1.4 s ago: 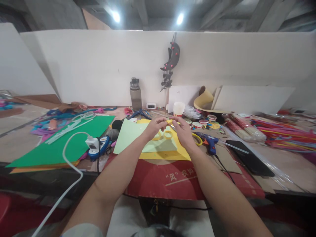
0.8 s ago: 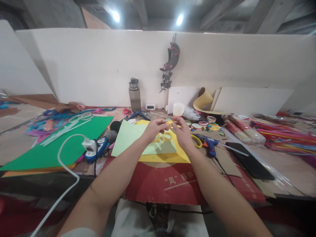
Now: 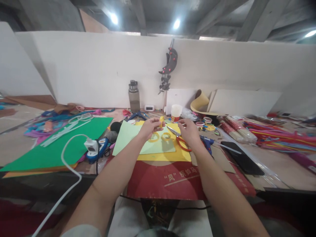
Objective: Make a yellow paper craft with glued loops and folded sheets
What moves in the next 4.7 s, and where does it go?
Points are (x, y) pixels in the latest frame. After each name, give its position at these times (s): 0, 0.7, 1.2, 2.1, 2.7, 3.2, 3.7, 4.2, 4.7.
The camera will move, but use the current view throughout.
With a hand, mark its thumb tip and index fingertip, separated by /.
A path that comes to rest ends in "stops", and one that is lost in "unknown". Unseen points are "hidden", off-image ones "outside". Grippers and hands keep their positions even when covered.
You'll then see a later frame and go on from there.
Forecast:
yellow paper loop: (162, 122) (159, 116) (162, 118) (155, 114) stops
blue hot glue gun: (207, 142) (202, 137) (211, 135) (174, 121) stops
left hand: (163, 122)/(161, 121) (160, 118)/(159, 119) (158, 116)/(160, 116) (153, 113)/(153, 114) (155, 114)/(155, 115) stops
right hand: (180, 122)/(178, 123) (201, 138)/(205, 137) (208, 142)/(210, 143) (171, 130)/(171, 126) (170, 131)/(170, 127) stops

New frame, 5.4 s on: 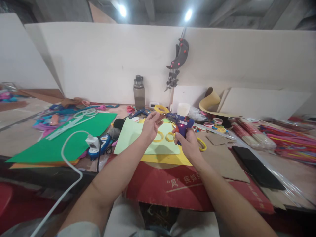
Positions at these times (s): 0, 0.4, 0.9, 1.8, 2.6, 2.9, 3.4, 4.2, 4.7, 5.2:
yellow paper loop: (161, 109) (162, 110) (162, 110) (162, 110) (160, 109) (164, 110) (162, 110) (162, 112) (162, 115) (169, 115)
blue hot glue gun: (183, 124) (185, 123) (182, 123) hidden (183, 125) (184, 123) (183, 125) (188, 123) (217, 140) (211, 148)
left hand: (160, 112)/(157, 113) (160, 112)/(158, 114) (161, 112)/(159, 114) (161, 112)/(159, 115) (162, 111)/(158, 113) (163, 113)/(160, 115) (161, 112)/(159, 114) (162, 113)/(160, 115) (163, 113)/(160, 116) (167, 115)/(165, 117)

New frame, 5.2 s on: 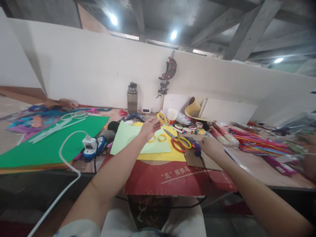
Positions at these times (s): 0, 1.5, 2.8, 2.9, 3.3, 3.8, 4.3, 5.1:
yellow paper loop: (162, 118) (165, 122) (167, 123) (166, 124) (166, 123) (167, 126) (168, 126) (158, 122)
left hand: (160, 118)/(158, 120) (168, 127)/(163, 127) (168, 126)/(165, 125) (168, 126)/(164, 125) (163, 125)/(162, 121) (162, 121)/(164, 123) (163, 124)/(163, 125) (159, 121)/(156, 122)
right hand: (194, 138)/(198, 141) (167, 127)/(167, 129) (168, 125)/(169, 122) (167, 126)/(168, 123) (167, 125)/(168, 118) (162, 129)/(166, 120) (162, 130)/(166, 120) (188, 137)/(193, 138)

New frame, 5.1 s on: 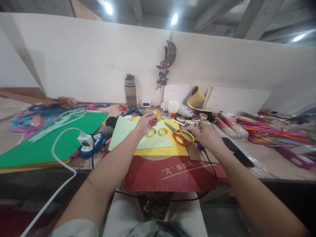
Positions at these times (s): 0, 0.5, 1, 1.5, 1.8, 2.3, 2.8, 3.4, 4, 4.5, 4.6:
yellow paper loop: (157, 115) (159, 116) (151, 111) (152, 110) (152, 110) (152, 107) (152, 106) (152, 108) (152, 108) (153, 107) (155, 108)
blue hot glue gun: (199, 140) (212, 129) (175, 114) (173, 117) (174, 117) stops
left hand: (158, 114)/(155, 115) (159, 115)/(156, 116) (150, 109)/(148, 111) (151, 110)/(149, 112) (152, 110)/(150, 113) (152, 109)/(148, 112) (153, 109)/(148, 112) (152, 108)/(148, 111) (152, 109)/(151, 110) (154, 110)/(151, 111) (155, 110)/(151, 112)
right hand: (191, 130)/(195, 131) (204, 134)/(207, 135) (168, 121)/(170, 118) (168, 125)/(169, 125) (168, 125)/(169, 124) (169, 124)/(170, 124) (169, 124)/(171, 123) (168, 125)/(169, 125) stops

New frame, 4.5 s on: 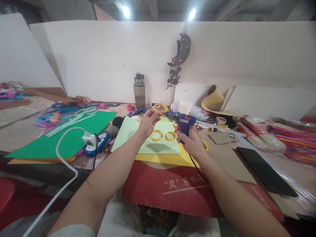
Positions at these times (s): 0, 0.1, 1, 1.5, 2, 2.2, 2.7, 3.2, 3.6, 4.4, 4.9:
yellow paper loop: (160, 108) (162, 109) (160, 109) (160, 109) (160, 111) (160, 110) (161, 111) (159, 110) (159, 111) (162, 111) (164, 113)
blue hot glue gun: (184, 121) (185, 121) (185, 122) (185, 122) (183, 124) (181, 124) (181, 124) (183, 123) (201, 123) (220, 148) (219, 151)
left hand: (160, 111)/(157, 112) (161, 112)/(158, 113) (159, 110)/(157, 112) (160, 110)/(157, 112) (162, 112)/(158, 112) (161, 112)/(158, 113) (161, 112)/(158, 113) (161, 112)/(157, 112) (160, 112)/(156, 112) (162, 113)/(158, 113) (167, 117)/(163, 114)
right hand: (177, 130)/(177, 130) (177, 130)/(177, 130) (177, 131)/(178, 129) (177, 131)/(178, 130) (176, 130)/(177, 129) (176, 131)/(176, 127) (176, 131)/(175, 128) (177, 131)/(177, 129) (192, 128)/(197, 131) (220, 145)/(219, 145) (172, 120)/(171, 115)

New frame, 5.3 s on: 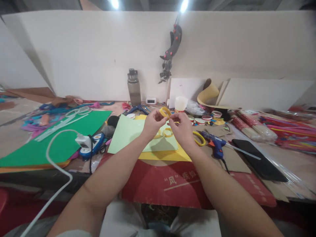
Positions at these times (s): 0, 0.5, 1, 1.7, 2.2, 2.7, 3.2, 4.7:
yellow paper loop: (165, 113) (166, 113) (164, 114) (164, 114) (165, 114) (165, 116) (166, 114) (171, 123)
left hand: (170, 118)/(164, 116) (172, 120)/(166, 117) (168, 118)/(163, 115) (166, 116)/(159, 116) (166, 116)/(159, 115) (164, 113)/(161, 115) (166, 116)/(162, 119) (171, 125)/(170, 128)
right hand: (170, 119)/(171, 119) (171, 120)/(172, 121) (171, 121)/(171, 119) (174, 116)/(174, 119) (174, 118)/(175, 121) (168, 121)/(167, 121) (172, 121)/(168, 119) (176, 116)/(174, 116)

